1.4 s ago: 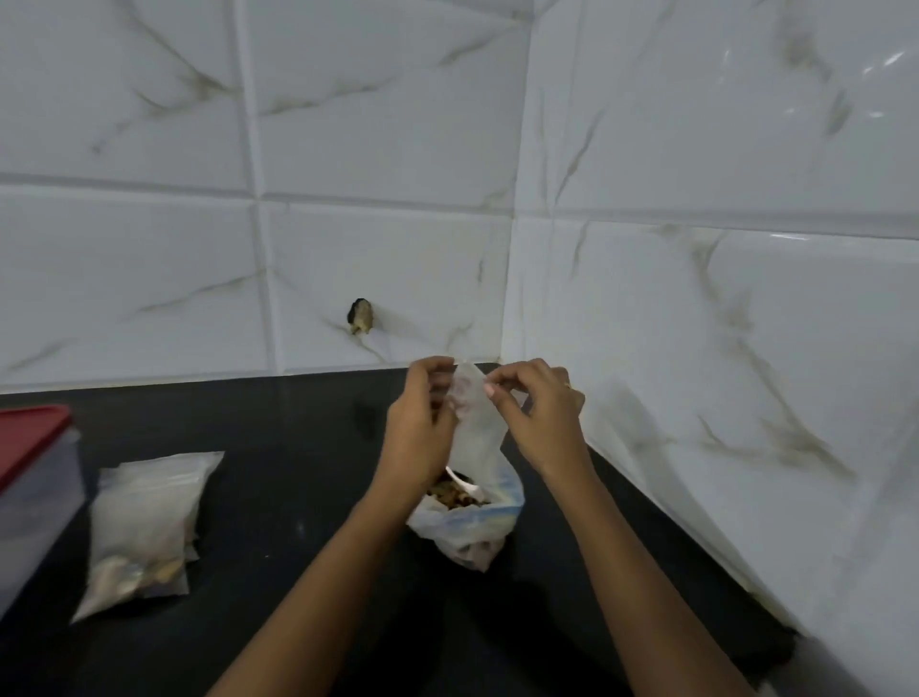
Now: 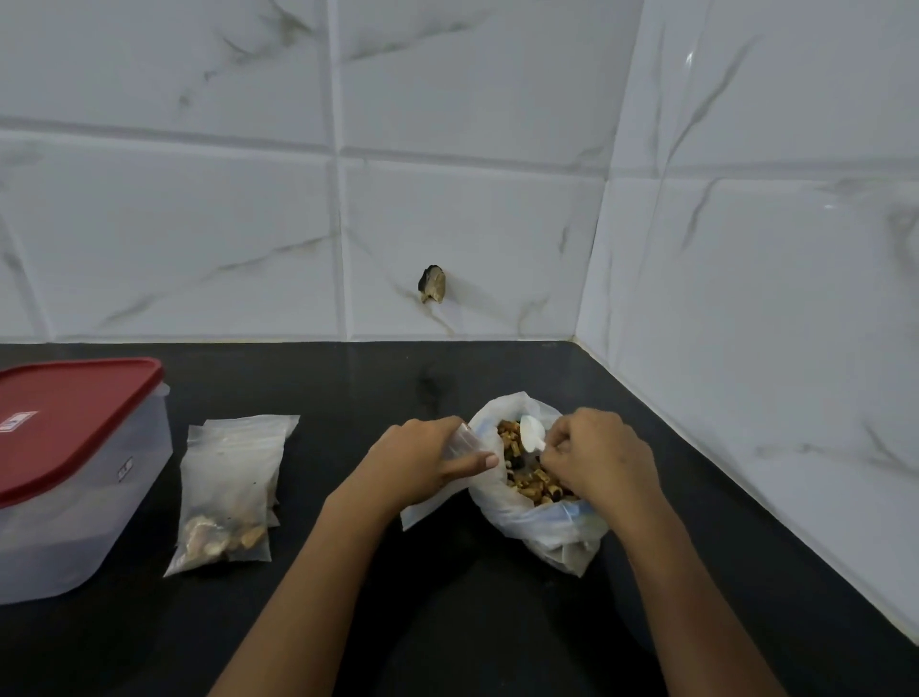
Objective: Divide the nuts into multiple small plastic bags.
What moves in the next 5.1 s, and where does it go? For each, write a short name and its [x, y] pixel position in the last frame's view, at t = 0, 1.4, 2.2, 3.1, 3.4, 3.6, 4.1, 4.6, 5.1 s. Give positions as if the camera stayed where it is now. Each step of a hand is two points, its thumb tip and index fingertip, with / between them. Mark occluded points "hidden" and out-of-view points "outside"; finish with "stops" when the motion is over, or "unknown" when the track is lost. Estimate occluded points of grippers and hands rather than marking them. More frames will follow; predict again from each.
small clear zip bag: [445, 481] [463, 453] [455, 433] [470, 434] [475, 431] [470, 431] [468, 432] [463, 431] [461, 436]
white plastic measuring spoon: [536, 438] [543, 445] [557, 432] [494, 414] [540, 413] [525, 427] [514, 428] stops
left hand: [496, 455]/[467, 436] [487, 402]/[481, 415] [486, 391]/[467, 382] [513, 444]/[493, 402] [508, 441]/[482, 395] [487, 447]/[468, 400] [478, 446]/[465, 406] [480, 446]/[467, 406] [486, 442]/[466, 409]
right hand: [547, 441]/[546, 448] [554, 440]/[536, 435] [585, 429]/[559, 428] [538, 416]/[503, 412] [567, 408]/[544, 401] [548, 444]/[527, 419] [541, 446]/[510, 428] [543, 433]/[512, 427] [542, 425]/[515, 425]

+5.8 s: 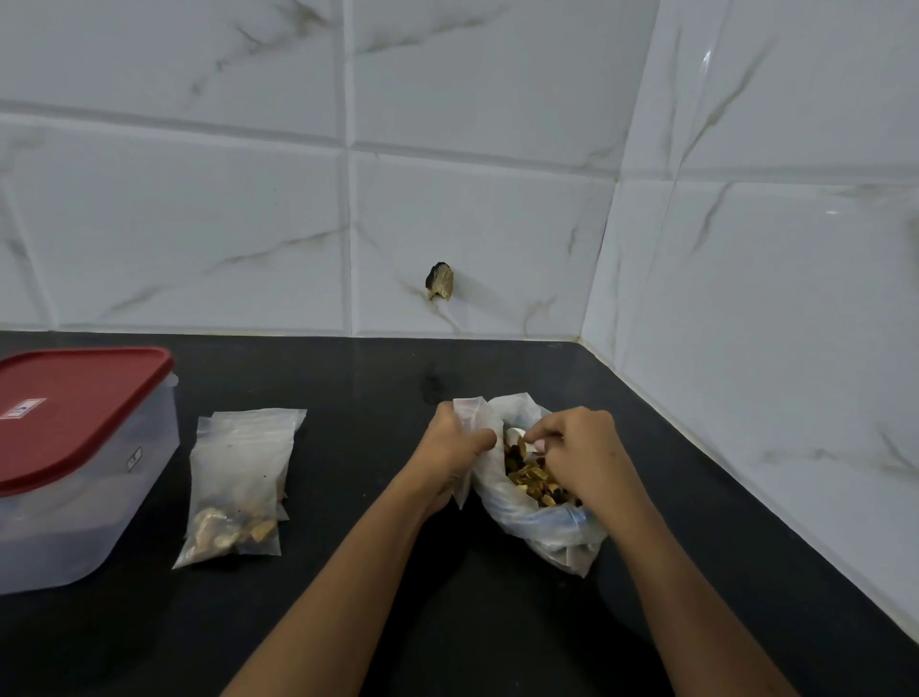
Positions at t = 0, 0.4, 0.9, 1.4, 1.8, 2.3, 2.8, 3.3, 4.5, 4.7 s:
small clear zip bag: [471, 438] [472, 438] [485, 418] [485, 421] [482, 419] [476, 431] [473, 430] [470, 429] [484, 419] [484, 419]
white plastic measuring spoon: [526, 440] [549, 451] [568, 425] [506, 404] [541, 386] [521, 451] [526, 454] [547, 459] [509, 400] [527, 392]
left hand: [494, 438]/[469, 406] [500, 436]/[480, 404] [529, 432]/[491, 391] [528, 439]/[505, 397] [523, 434]/[498, 393] [489, 446]/[465, 414] [495, 442]/[464, 418] [505, 430]/[459, 403] [527, 432]/[496, 391] [527, 429]/[497, 391]
right hand: [551, 434]/[523, 435] [565, 452]/[542, 445] [592, 431]/[567, 421] [549, 408]/[517, 400] [575, 391]/[550, 376] [535, 446]/[521, 438] [544, 443]/[520, 451] [566, 459]/[539, 460] [554, 408]/[521, 398] [569, 403]/[538, 386]

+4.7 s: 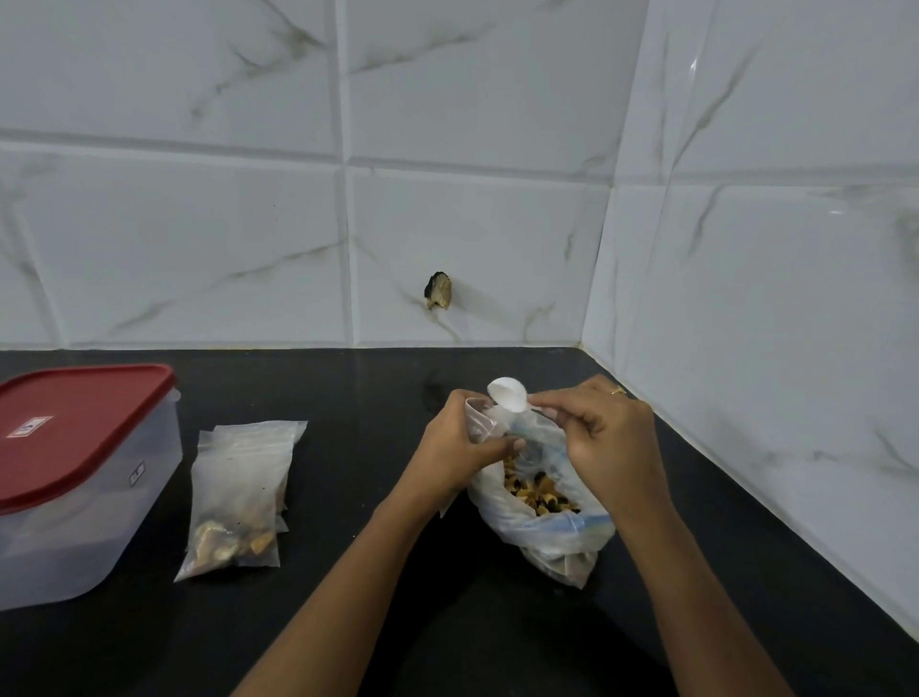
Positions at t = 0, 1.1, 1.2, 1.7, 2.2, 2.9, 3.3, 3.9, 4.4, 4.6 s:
small clear zip bag: [481, 427] [416, 439] [387, 439] [379, 450] [386, 451] [390, 457] [387, 460] [371, 451] [282, 514] [284, 519]
white plastic measuring spoon: [523, 400] [556, 462] stops
left hand: [523, 436]/[493, 398] [410, 415]/[390, 381] [370, 405]/[362, 384] [351, 403]/[358, 405] [363, 407]/[368, 406] [372, 415]/[372, 418] [367, 413]/[365, 418] [337, 396]/[340, 411] [188, 455]/[194, 462] [186, 471]/[190, 474]
right hand: [564, 409]/[532, 393] [427, 390]/[414, 389] [404, 394]/[390, 389] [392, 403]/[401, 376] [397, 412]/[412, 377] [395, 407]/[389, 413] [386, 417]/[386, 422] [382, 415]/[387, 421] [285, 460]/[275, 464] [272, 466]/[266, 475]

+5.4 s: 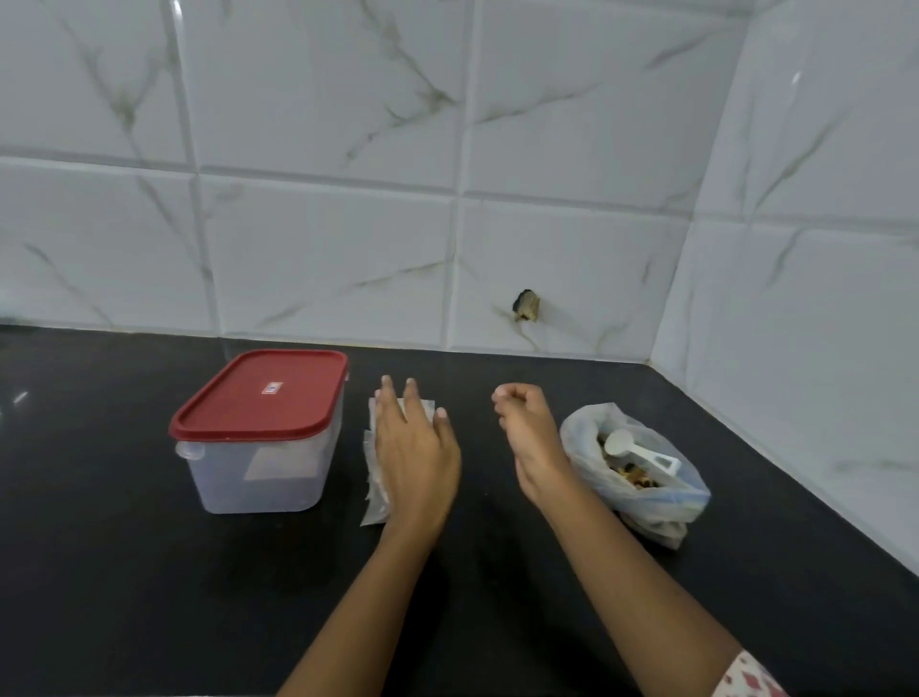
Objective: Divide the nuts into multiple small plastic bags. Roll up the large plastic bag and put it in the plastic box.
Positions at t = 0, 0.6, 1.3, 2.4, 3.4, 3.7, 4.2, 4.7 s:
large blue-zip plastic bag of nuts: [636, 474] [636, 474] [636, 474] [641, 465] [593, 444] [595, 437] [586, 421] [583, 392]
white plastic measuring spoon: [639, 453] [668, 460] [691, 422] [737, 476] stops
left hand: [435, 407]/[404, 374] [635, 435]/[628, 422] [675, 418]/[671, 395] [575, 433]/[550, 399] [516, 427]/[500, 419] [513, 407]/[502, 405] [484, 400]/[502, 382] [467, 346]/[473, 345]
right hand: [499, 391]/[495, 389] [671, 427]/[649, 416] [705, 433]/[682, 412] [685, 458]/[663, 454] [625, 424]/[617, 413] [638, 429]/[622, 415] [651, 403]/[663, 405] [657, 384]/[639, 372]

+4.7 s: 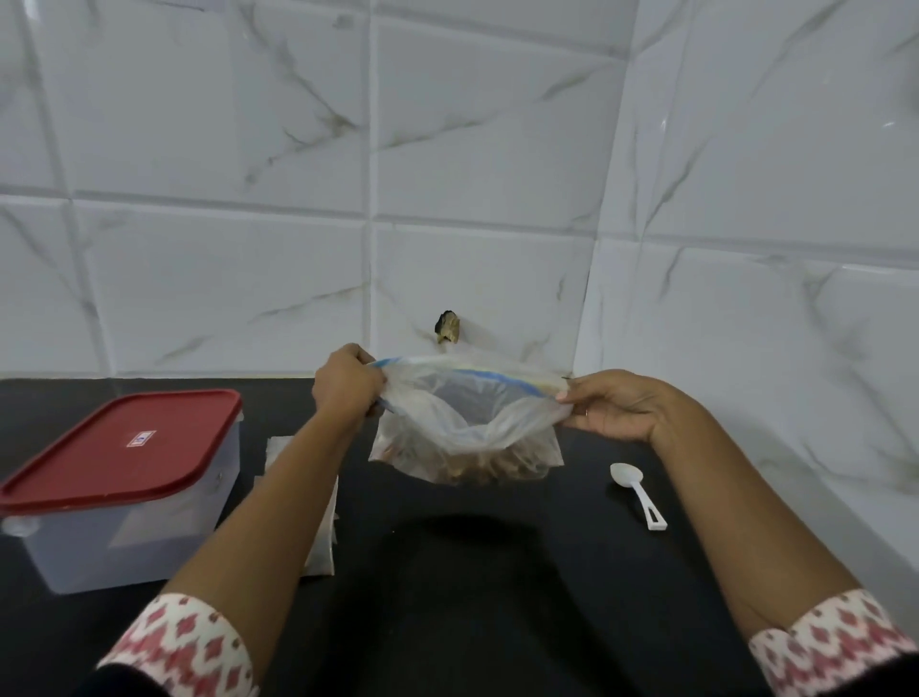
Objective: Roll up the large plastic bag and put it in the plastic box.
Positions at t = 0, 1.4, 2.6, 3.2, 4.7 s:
large blue-zip plastic bag of nuts: [468, 421] [500, 398] [494, 398] [482, 476] [483, 459]
left hand: [368, 376]/[372, 375] [388, 320]/[400, 311] [393, 372]/[404, 386] [444, 518]/[454, 498] [465, 473]/[468, 469]
right hand: [554, 403]/[538, 392] [600, 312]/[596, 311] [601, 386]/[578, 361] [580, 553]/[567, 497] [493, 500]/[498, 484]

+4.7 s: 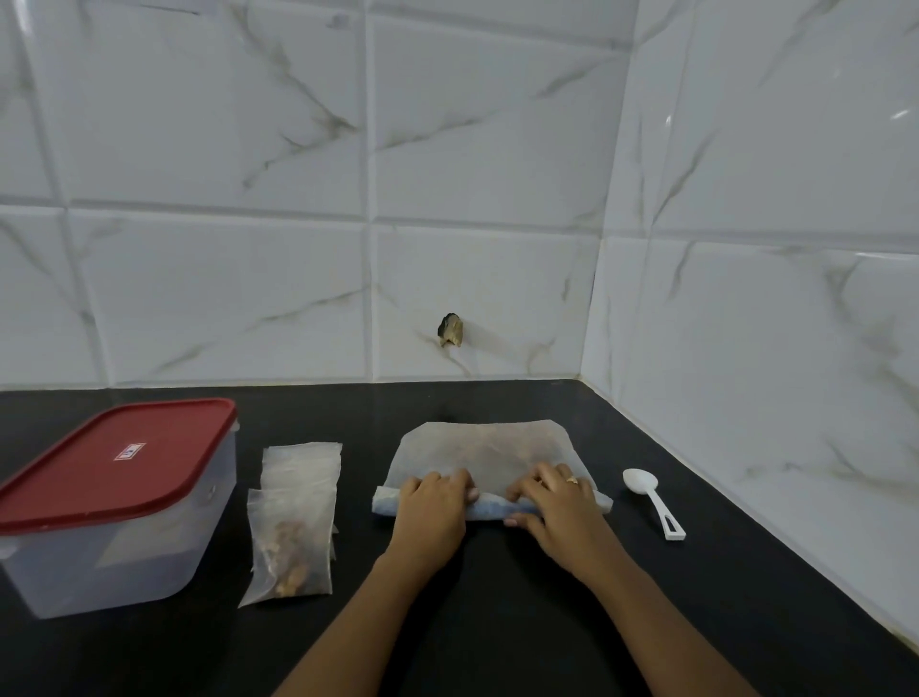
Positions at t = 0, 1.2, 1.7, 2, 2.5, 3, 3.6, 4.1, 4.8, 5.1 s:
large blue-zip plastic bag of nuts: [488, 467] [494, 473] [498, 474] [494, 476] [500, 479] [499, 483] [494, 491] [490, 494] [564, 496] [580, 489]
left hand: [470, 482]/[473, 478] [484, 494]/[483, 484] [490, 491]/[487, 480] [480, 484]/[483, 479] [478, 497]/[477, 512] [480, 497]/[470, 480] [470, 470]/[467, 457] [457, 463]/[454, 467] [531, 492]/[526, 463] [562, 508]/[565, 471]
right hand: [500, 510]/[505, 494] [499, 504]/[504, 492] [521, 499]/[509, 499] [519, 504]/[510, 496] [515, 489]/[513, 485] [530, 491]/[515, 495] [527, 534]/[508, 490] [493, 496]/[502, 486] [553, 471]/[562, 496] [606, 485]/[616, 496]

